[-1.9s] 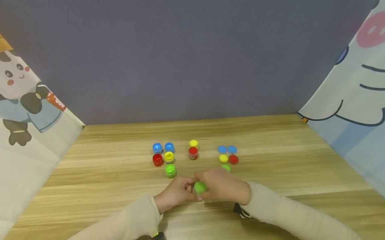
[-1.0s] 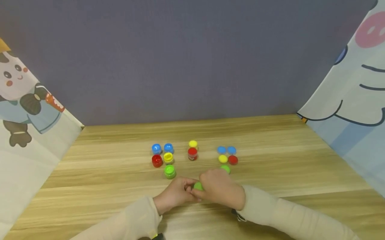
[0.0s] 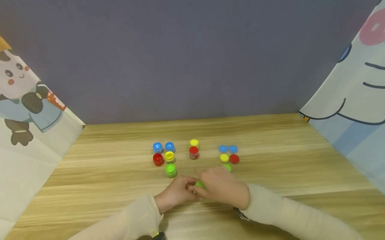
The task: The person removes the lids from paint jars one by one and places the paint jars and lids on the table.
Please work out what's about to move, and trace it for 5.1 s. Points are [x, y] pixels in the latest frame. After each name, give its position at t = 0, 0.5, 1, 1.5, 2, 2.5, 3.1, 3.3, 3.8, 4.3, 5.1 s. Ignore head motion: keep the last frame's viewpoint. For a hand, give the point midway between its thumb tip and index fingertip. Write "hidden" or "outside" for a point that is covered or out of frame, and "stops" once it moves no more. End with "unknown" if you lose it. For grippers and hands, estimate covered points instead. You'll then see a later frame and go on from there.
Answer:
green paint jar: hidden hidden [200, 191] [200, 191] [199, 191] [199, 191] [201, 190] [200, 190] [191, 189] [175, 188] [160, 176]
green jar lid: [200, 185] [198, 185] [201, 187] [200, 185] [199, 185] [200, 187] [206, 183] [215, 179] [232, 171] [238, 170] [236, 167]
left hand: [205, 194] [205, 195] [205, 195] [205, 194] [205, 195] [205, 196] [206, 194] [206, 194] [196, 194] [180, 191] [163, 179]
right hand: [199, 190] [201, 190] [202, 193] [199, 190] [201, 191] [202, 194] [208, 188] [214, 183] [232, 173] [242, 175] [235, 168]

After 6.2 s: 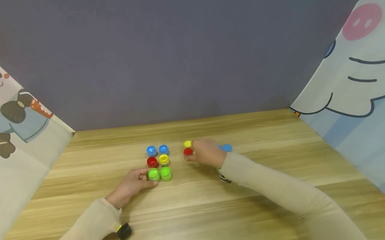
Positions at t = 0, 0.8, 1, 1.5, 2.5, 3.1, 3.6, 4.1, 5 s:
red paint jar: [188, 157] [187, 155] [187, 156] [192, 162] [199, 187] stops
red jar lid: [188, 151] [187, 151] [187, 151] [191, 158] [199, 182] stops
left hand: [156, 177] [151, 175] [152, 175] [173, 184] [198, 186] [202, 188] stops
right hand: [192, 159] [190, 157] [189, 156] [192, 161] [201, 187] stops

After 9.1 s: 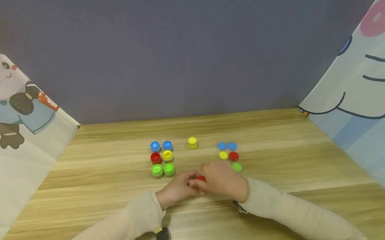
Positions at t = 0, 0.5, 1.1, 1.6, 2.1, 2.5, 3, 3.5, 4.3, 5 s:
red jar lid: [201, 179] [200, 180] [201, 182] [201, 180] [201, 181] [201, 182] [200, 179] [200, 180] [202, 180] [220, 177]
right hand: [201, 184] [202, 185] [200, 186] [201, 184] [202, 186] [198, 184] [202, 185] [201, 185] [204, 186] [219, 180]

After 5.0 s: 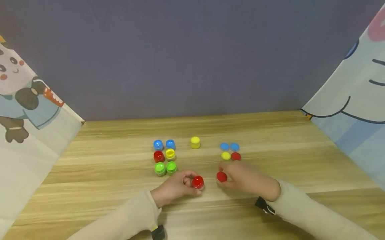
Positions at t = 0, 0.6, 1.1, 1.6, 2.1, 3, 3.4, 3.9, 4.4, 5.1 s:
red paint jar: [198, 183] [180, 184] [175, 184] stops
red jar lid: [222, 177] [232, 178] [232, 179] [232, 180] [232, 180] [232, 180] [232, 180] hidden hidden hidden
yellow paint jar: [196, 145] [196, 145] [196, 145] [196, 145] [196, 144] [199, 147] [207, 166] [207, 185] [205, 186] [204, 187]
yellow jar lid: [196, 139] [196, 139] [196, 139] [196, 139] [195, 140] [198, 141] [207, 161] [208, 179] [206, 181] [205, 182]
left hand: [202, 188] [184, 189] [179, 189] [178, 185] [179, 184] [181, 176] [195, 183] [202, 186] [205, 187] [210, 188]
right hand: [222, 180] [233, 182] [234, 183] [214, 161] [198, 146] [202, 147] [210, 165] [210, 184] [207, 186] [209, 188]

